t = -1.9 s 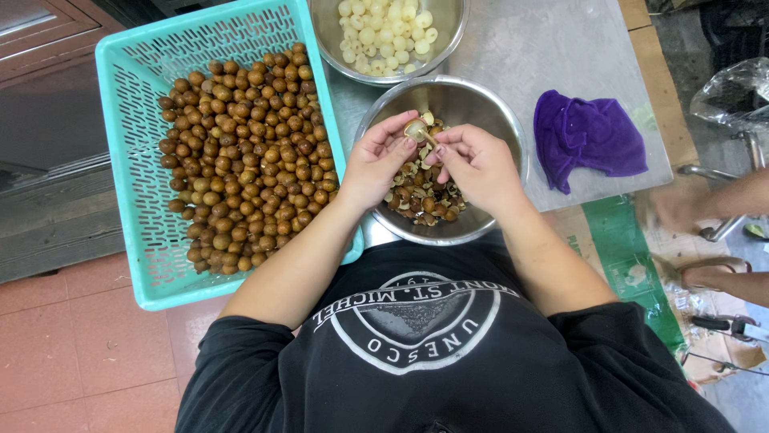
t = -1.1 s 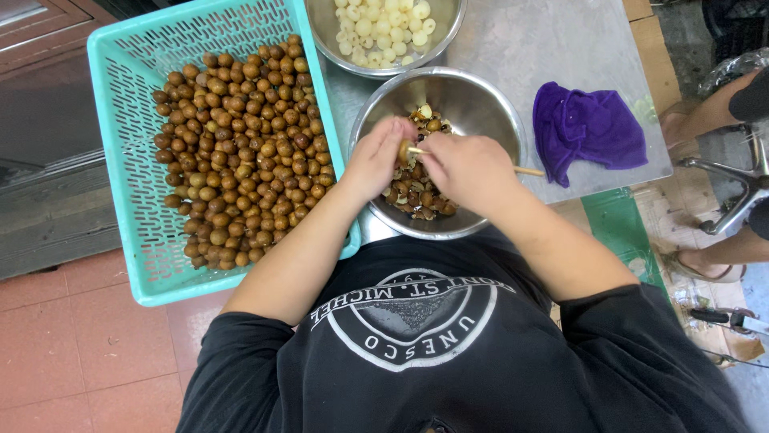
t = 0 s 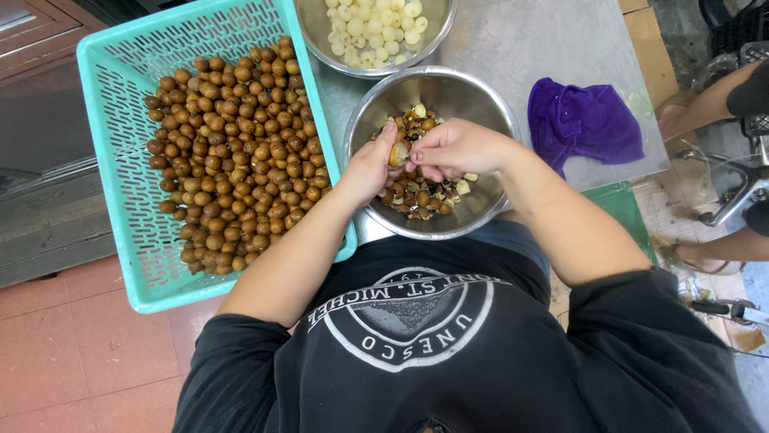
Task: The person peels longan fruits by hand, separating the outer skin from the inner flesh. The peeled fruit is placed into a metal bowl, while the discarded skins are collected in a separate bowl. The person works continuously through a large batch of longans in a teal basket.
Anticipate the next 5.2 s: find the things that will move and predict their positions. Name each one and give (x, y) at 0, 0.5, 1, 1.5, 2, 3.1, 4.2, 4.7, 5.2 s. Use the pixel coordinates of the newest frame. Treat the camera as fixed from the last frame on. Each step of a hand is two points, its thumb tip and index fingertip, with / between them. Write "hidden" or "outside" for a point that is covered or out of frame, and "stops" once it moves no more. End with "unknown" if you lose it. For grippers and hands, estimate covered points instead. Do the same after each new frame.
wooden-handled pitting tool: (415, 158) (445, 128) (423, 118) (418, 116) (425, 122) (476, 158) (420, 45) (482, 132) (473, 141)
longan fruit: (398, 154) (410, 130) (407, 133) (401, 140) (401, 134) (394, 121) hidden hidden hidden
left hand: (388, 125)/(404, 166) (402, 146)/(410, 120) (396, 142)/(404, 120) (380, 124)/(391, 120) (393, 130)/(401, 120) (380, 122)/(388, 108) (388, 170)/(396, 141) (280, 248)/(298, 183) (263, 147)/(263, 129)
right hand: (417, 156)/(412, 170) (434, 140)/(435, 132) (417, 124)/(420, 118) (415, 126)/(420, 118) (412, 133)/(416, 117) (422, 157)/(425, 127) (425, 35)/outside (484, 139)/(476, 106) (476, 151)/(464, 133)

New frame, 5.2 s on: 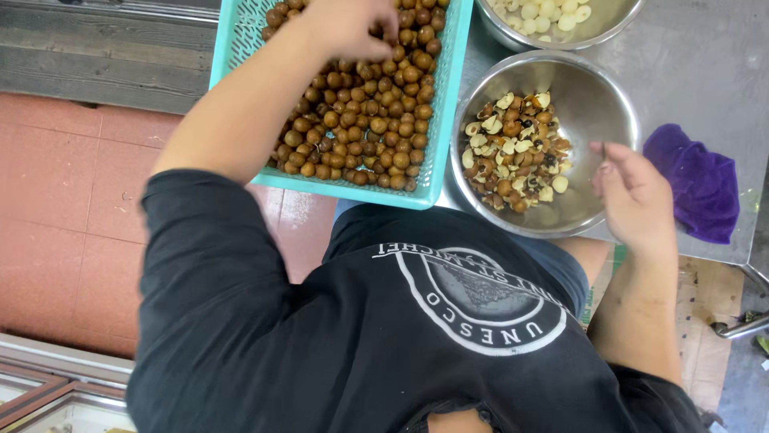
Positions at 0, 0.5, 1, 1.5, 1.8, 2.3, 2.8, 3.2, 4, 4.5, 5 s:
wooden-handled pitting tool: (603, 156) (537, 169) (606, 176) (601, 165) (593, 171) (562, 149) (558, 139) (586, 178) (598, 186) (571, 151) (598, 172)
longan fruit: hidden (403, 85) (522, 115) (537, 120) (533, 117) (533, 121) (539, 114) (523, 125) (524, 137) (527, 110) (544, 117)
left hand: (384, 67)/(391, 49) (407, 97)/(418, 78) (512, 102)/(527, 108) (522, 107)/(541, 113) (522, 103)/(532, 117) (525, 113)/(543, 104) (529, 117)/(546, 96) (523, 114)/(529, 113) (533, 131)/(525, 146) (520, 115)/(536, 97) (535, 129)/(555, 102)
right hand: (601, 167)/(597, 144) (536, 176)/(525, 153) (547, 153)/(549, 102) (556, 135)/(562, 104) (554, 138)/(557, 104) (556, 155)/(566, 132) (558, 143)/(552, 133) (549, 149)/(556, 150) (562, 155)/(566, 151) (568, 152)/(567, 139) (568, 142)/(579, 131)

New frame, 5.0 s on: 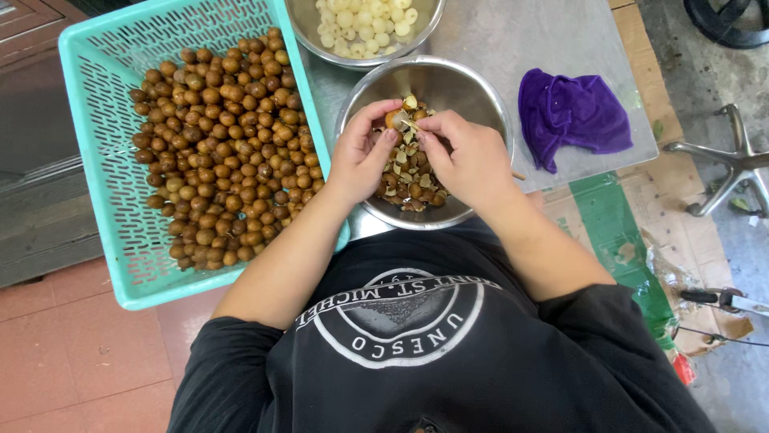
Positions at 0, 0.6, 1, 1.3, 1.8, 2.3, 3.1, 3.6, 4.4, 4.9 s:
wooden-handled pitting tool: (459, 148) (475, 151) (468, 159) (411, 146) (417, 137) (423, 129) (424, 111) (416, 120) (417, 129) hidden
longan fruit: (395, 120) (393, 141) (400, 142) (404, 149) (400, 140) (405, 127) (403, 126) (390, 125) (381, 124) (386, 118)
left hand: (394, 134)/(397, 104) (387, 122)/(397, 141) (397, 130)/(398, 146) (395, 131)/(400, 144) (394, 126)/(404, 127) (404, 139)/(412, 125) (382, 117)/(398, 112) (388, 133)/(387, 114) (364, 116)/(373, 107) (377, 120)/(374, 115)
right hand: (422, 134)/(425, 121) (423, 152)/(421, 141) (420, 147)/(423, 148) (416, 150)/(416, 156) (419, 141)/(415, 145) (412, 137)/(414, 127) (422, 124)/(426, 122) (405, 127)/(404, 115) (408, 132)/(410, 120) (406, 138)/(389, 101)

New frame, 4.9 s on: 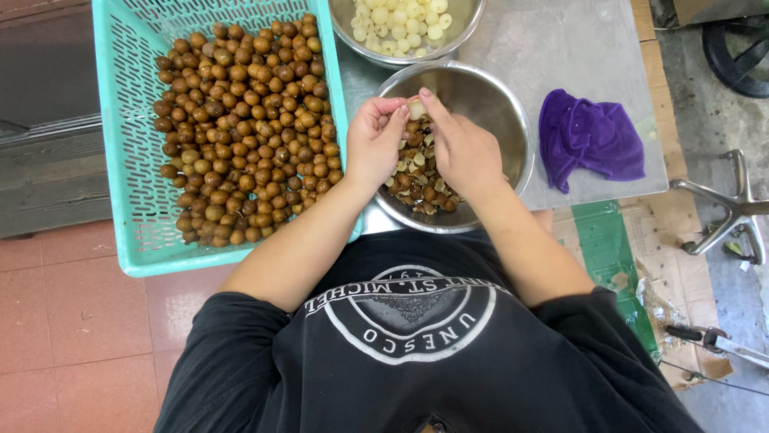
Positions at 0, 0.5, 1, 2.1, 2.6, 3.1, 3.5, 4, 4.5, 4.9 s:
wooden-handled pitting tool: hidden hidden hidden hidden (440, 56) (454, 96) (425, 138) (423, 146) (463, 160) (414, 149)
longan fruit: (415, 109) (417, 132) (427, 138) (483, 46) hidden hidden hidden hidden hidden hidden
longan fruit: hidden hidden hidden hidden hidden hidden (311, 135) (397, 133) (393, 139) (394, 142)
left hand: (404, 111)/(401, 107) (413, 119)/(422, 114) (421, 126)/(426, 122) (412, 111)/(416, 95) (320, 216)/(332, 177) (263, 138)/(258, 113) (314, 141)/(316, 131) (387, 135)/(395, 125) (396, 145)/(398, 128) (398, 141)/(398, 135)
right hand: (434, 130)/(422, 92) (438, 143)/(423, 113) (446, 145)/(427, 122) (479, 68)/(485, 37) (452, 69)/(449, 31) (457, 110)/(454, 75) (430, 148)/(415, 139) (422, 159)/(401, 119) (417, 151)/(399, 123) (415, 151)/(400, 132)

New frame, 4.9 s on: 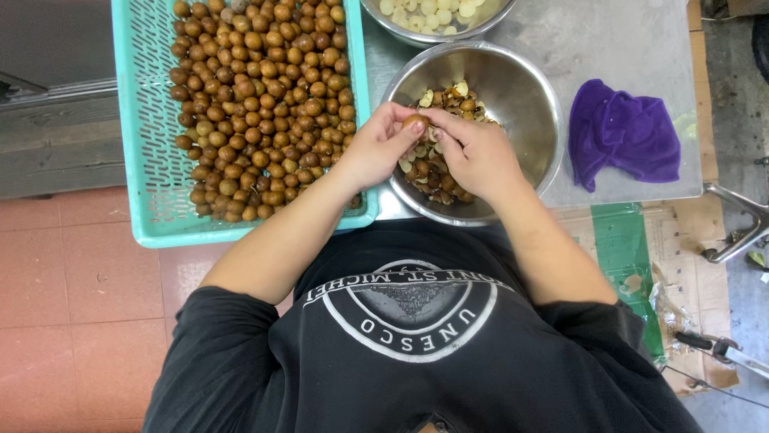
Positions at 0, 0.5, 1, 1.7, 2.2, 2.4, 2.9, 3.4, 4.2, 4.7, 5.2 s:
wooden-handled pitting tool: (437, 132) (466, 130) (444, 134) (488, 173) (497, 158) (451, 146) (440, 155) (449, 137) (453, 126) (475, 130) (472, 91)
longan fruit: (416, 124) (421, 117) (423, 120) (416, 146) (425, 130) (428, 133) (427, 155) (421, 131) (419, 112) (421, 125) (440, 113)
left hand: (419, 123)/(420, 117) (415, 125)/(424, 96) (425, 136)/(427, 104) (416, 110)/(422, 142) (423, 129)/(425, 126) (424, 128)/(423, 140) (426, 136)/(417, 158) (412, 117)/(423, 134) (419, 124)/(417, 105) (423, 128)/(429, 104) (422, 119)/(419, 105)
right hand: (438, 135)/(424, 113) (462, 139)/(467, 118) (450, 139)/(443, 132) (434, 157)/(446, 154) (445, 147)/(455, 144) (443, 154)/(448, 146) (439, 161)/(438, 161) (453, 142)/(442, 155) (455, 129)/(445, 137) (438, 128)/(439, 114) (458, 105)/(452, 105)

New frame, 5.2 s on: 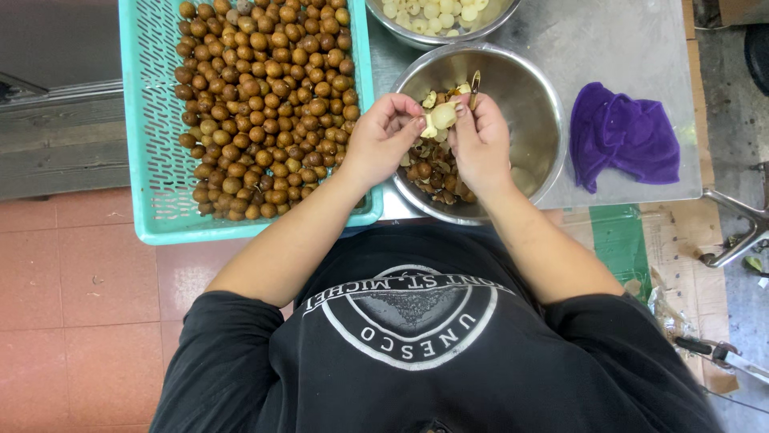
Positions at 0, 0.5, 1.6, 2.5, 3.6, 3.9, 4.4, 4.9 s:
wooden-handled pitting tool: (473, 94) (501, 148) hidden (435, 150) (315, 106) (390, 111) (520, 115) (492, 127)
longan fruit: (442, 115) (420, 111) (488, 70) hidden hidden hidden hidden hidden
longan fruit: hidden hidden hidden hidden (243, 81) (349, 65) (423, 80) (422, 95)
left hand: (423, 121)/(421, 107) (424, 127)/(427, 89) (429, 136)/(446, 116) (210, 122)/(209, 105) (226, 90)/(236, 65) (328, 73)/(344, 41) (412, 76)/(432, 63) (414, 89)/(424, 90)
right hand: (460, 107)/(454, 107) (453, 137)/(436, 100) (499, 78)/(501, 60) (439, 151)/(423, 138) (321, 113)/(309, 88) (395, 110)/(373, 81) (453, 108)/(436, 66) (438, 111)/(429, 80)

